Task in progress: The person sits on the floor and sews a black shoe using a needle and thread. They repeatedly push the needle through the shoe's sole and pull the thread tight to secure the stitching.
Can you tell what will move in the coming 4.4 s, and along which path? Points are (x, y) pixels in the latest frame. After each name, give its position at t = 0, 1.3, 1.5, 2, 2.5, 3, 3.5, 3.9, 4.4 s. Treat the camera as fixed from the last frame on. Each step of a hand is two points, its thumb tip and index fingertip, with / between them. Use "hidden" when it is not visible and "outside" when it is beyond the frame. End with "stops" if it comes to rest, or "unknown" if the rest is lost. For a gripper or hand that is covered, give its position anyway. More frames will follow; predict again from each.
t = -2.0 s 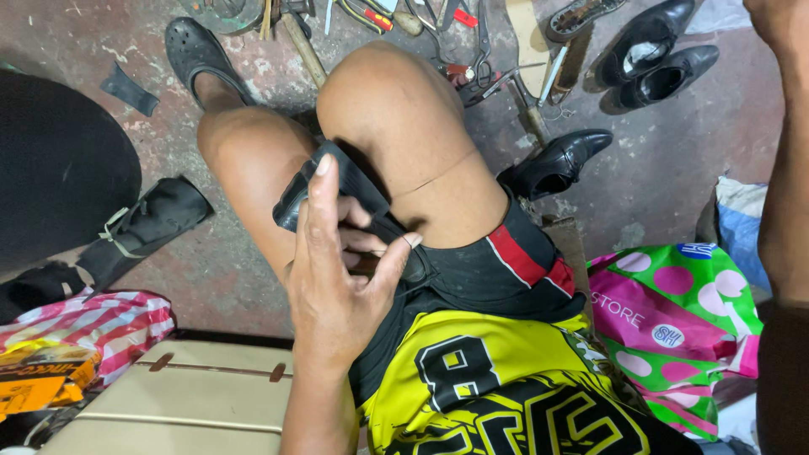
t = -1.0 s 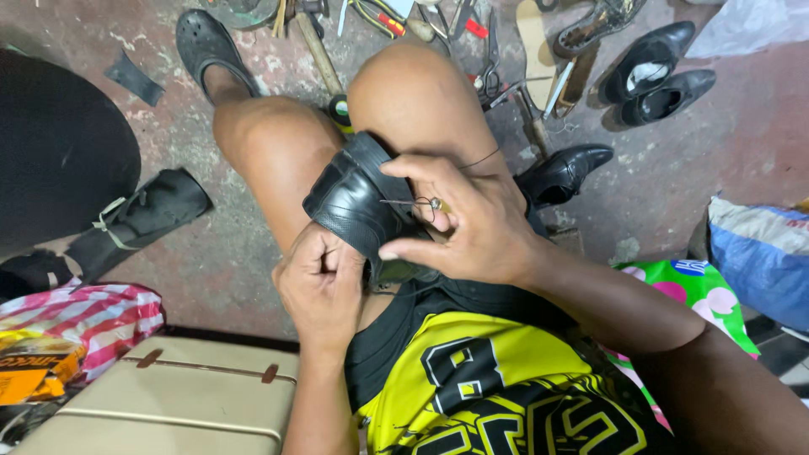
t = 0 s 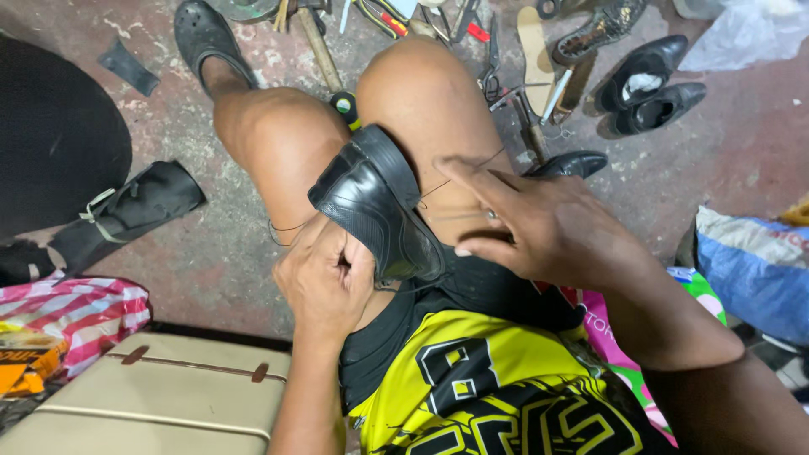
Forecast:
black leather shoe: (382, 215) (380, 225) (386, 215) (388, 233) (389, 245) (394, 235) stops
stitching awl with yellowish handle: (490, 216) (459, 163) (472, 149) (505, 174) (534, 196) (433, 191) (427, 190) (412, 183) hidden
dark sewing thread: (442, 186) (427, 155) (435, 150) (462, 183) (441, 182) (488, 154) stops
left hand: (360, 231)/(351, 241) (363, 236)/(352, 230) (360, 246)/(349, 233) (364, 220)/(363, 201) (379, 213)/(363, 190) (378, 211)/(367, 192) (381, 213)/(366, 189) (382, 213)/(365, 198) (383, 208)/(372, 200)
right hand: (455, 246)/(443, 144) (432, 166)/(446, 188) (449, 149)/(454, 171) (526, 159)/(503, 179) (497, 173)/(480, 145) (451, 204)/(431, 176) (447, 208)/(426, 177) (453, 223)/(422, 181) (442, 219)/(418, 182)

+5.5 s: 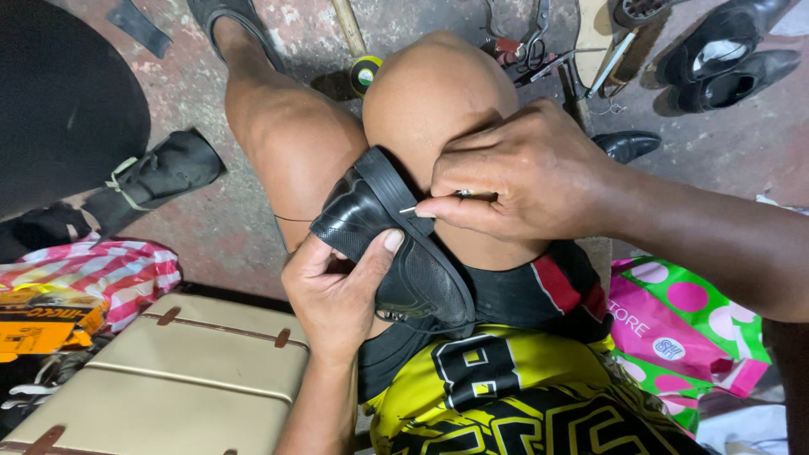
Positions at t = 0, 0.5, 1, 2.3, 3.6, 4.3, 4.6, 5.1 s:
black leather shoe: (402, 250) (401, 251) (407, 256) (413, 257) (406, 249) (406, 239) (404, 249) (413, 269)
stitching awl with yellowish handle: (460, 195) hidden hidden (466, 191) (417, 205) (438, 179) (445, 174) (534, 156)
dark sewing thread: (291, 219) (291, 219) (291, 219) hidden hidden hidden (428, 177) (454, 184)
left hand: (395, 235)/(379, 217) (394, 238)/(378, 220) (387, 226)/(374, 212) (277, 298)/(296, 302) (365, 228)/(369, 248) (368, 217)/(371, 240) (361, 218)/(365, 238) (339, 254)/(338, 249)
right hand: (425, 218)/(456, 198) (414, 219)/(432, 199) (406, 217)/(412, 192) (447, 204)/(458, 196) (422, 224)/(428, 191) (424, 204)/(478, 168) (421, 201)/(481, 155) (493, 180)/(562, 159)

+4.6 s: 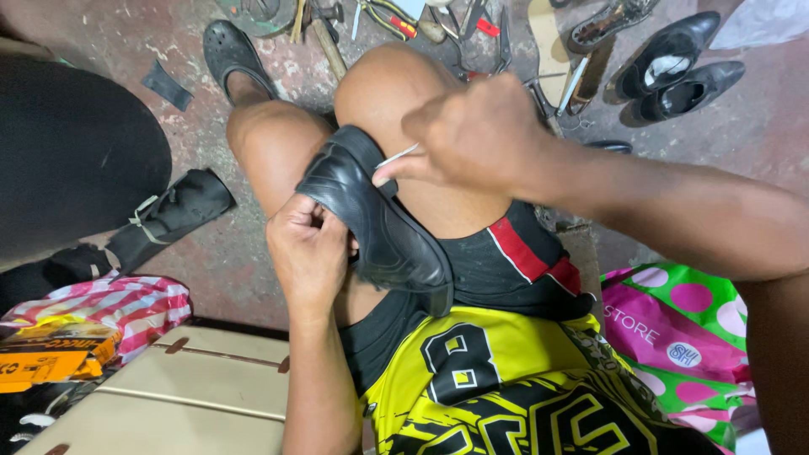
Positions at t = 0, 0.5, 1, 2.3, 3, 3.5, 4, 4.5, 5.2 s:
black leather shoe: (382, 225) (383, 228) (405, 216) (399, 205) (386, 217) (382, 219) (382, 210) (376, 212) (383, 222)
stitching awl with yellowish handle: (410, 150) (481, 127) (437, 181) hidden (456, 166) (436, 172) (426, 168) (416, 165) (463, 173)
dark sewing thread: (398, 158) (418, 158) (419, 159) hidden (436, 181) (418, 174) (369, 207) (327, 235) (424, 146)
left hand: (343, 198)/(347, 215) (318, 215)/(316, 209) (378, 174)/(376, 170) (423, 202)/(326, 98) (323, 234)/(327, 207) (291, 238)/(305, 263) (360, 244)/(354, 242) (245, 253)/(240, 279) (339, 217)/(337, 230)
right hand: (391, 174)/(439, 133) (448, 150)/(506, 130) (427, 218)/(443, 172) unknown

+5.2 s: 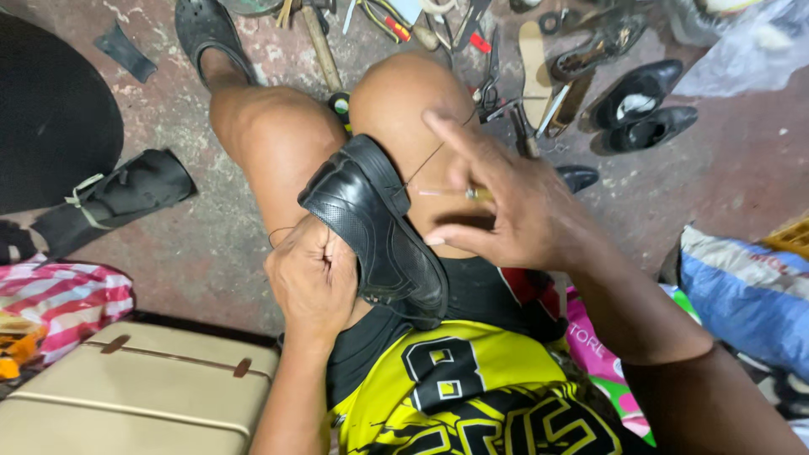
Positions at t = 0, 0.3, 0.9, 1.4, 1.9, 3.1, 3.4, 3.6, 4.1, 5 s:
black leather shoe: (382, 234) (383, 235) (377, 237) (396, 262) (399, 250) (383, 241) (382, 239) (381, 241) (385, 241) (384, 232)
stitching awl with yellowish handle: (473, 195) (431, 186) (410, 208) hidden hidden (403, 194) (401, 189) (402, 195) (405, 200) (401, 189)
dark sewing thread: (427, 161) (470, 132) (463, 138) (457, 143) (427, 168) (284, 231) stops
left hand: (338, 226)/(334, 239) (322, 231)/(315, 265) (358, 229)/(355, 215) (367, 247)/(359, 260) (387, 227)/(373, 224) (363, 224)/(351, 206) (357, 234)/(344, 208) (363, 235)/(351, 210) (372, 232)/(356, 208) (384, 221)/(371, 212)
right hand: (433, 243)/(435, 119) (405, 213)/(414, 177) (376, 220)/(384, 215) (360, 205)/(380, 205) (474, 144)/(464, 149) (436, 206)/(409, 185) (432, 201)/(410, 180) (435, 207)/(412, 185) (433, 213)/(410, 192) (440, 226)/(418, 190)

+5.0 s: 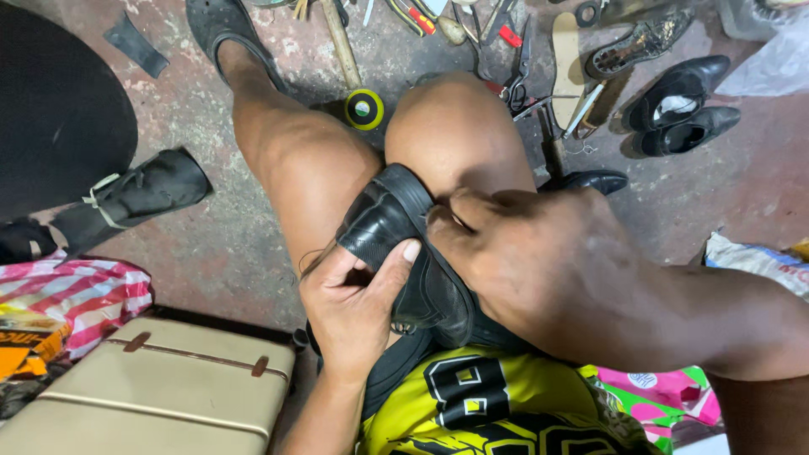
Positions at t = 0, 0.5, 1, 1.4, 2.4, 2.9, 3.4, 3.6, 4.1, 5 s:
black leather shoe: (411, 259) (410, 258) (400, 259) (395, 249) (434, 247) (431, 243) (419, 249) (419, 252) (417, 250) (402, 252)
stitching awl with yellowish handle: (433, 222) (431, 216) (410, 225) hidden hidden (525, 199) (462, 218) (459, 221) (451, 219) (502, 199)
dark sewing thread: (310, 257) (310, 257) (310, 257) (310, 257) (252, 309) (268, 267) (272, 264) (276, 261) (279, 258) (466, 230)
left hand: (411, 248)/(397, 238) (402, 249)/(391, 240) (401, 252)/(391, 234) (404, 246)/(392, 226) (376, 298)/(382, 280) (321, 297)/(344, 298) (389, 238)/(397, 246) (394, 236)/(399, 235) (395, 234)/(398, 240) (377, 254)/(381, 255)
right hand: (474, 261)/(451, 223) (445, 230)/(465, 209) (436, 235)/(442, 218) (418, 221)/(431, 210) (495, 207)/(504, 199) (491, 204)/(501, 198) (470, 231)/(477, 217) (465, 235)/(472, 220) (460, 233)/(467, 220) (463, 227)/(532, 194)

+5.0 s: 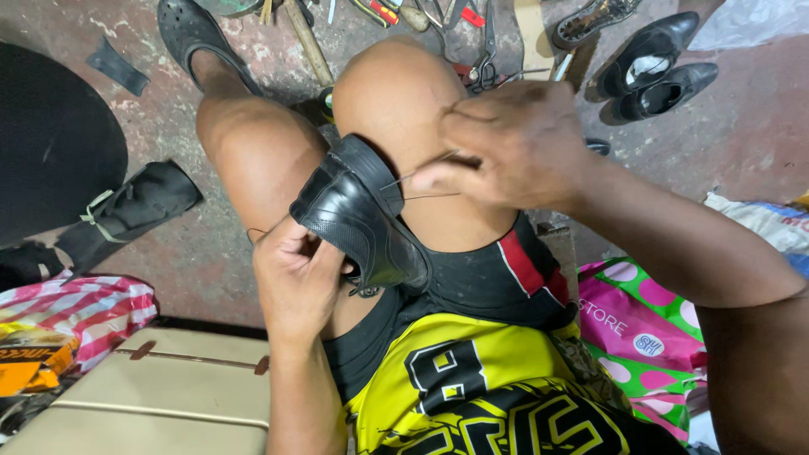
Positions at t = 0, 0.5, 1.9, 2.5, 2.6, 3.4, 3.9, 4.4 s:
black leather shoe: (364, 220) (372, 210) (382, 209) (370, 215) (367, 227) (347, 216) (360, 217) (360, 221)
stitching awl with yellowish handle: (453, 157) (470, 187) hidden (419, 209) (459, 190) (411, 183) (462, 194) (431, 197)
dark sewing thread: (423, 193) (416, 195) (427, 163) (414, 183) (423, 193) (294, 253) (419, 177) (481, 146)
left hand: (343, 227)/(346, 227) (400, 225)/(380, 215) (408, 223)/(322, 140) (312, 251)/(305, 228) (295, 262)/(297, 242) (224, 262)/(219, 281) (337, 232)/(333, 225) (321, 237)/(311, 264)
right hand: (419, 189)/(481, 149) (439, 216)/(496, 182) (641, 20)/(657, 11) (436, 197)/(410, 158) (441, 205)/(417, 156) (358, 223)/(360, 149) (437, 245)/(415, 129) (406, 212)/(418, 198)

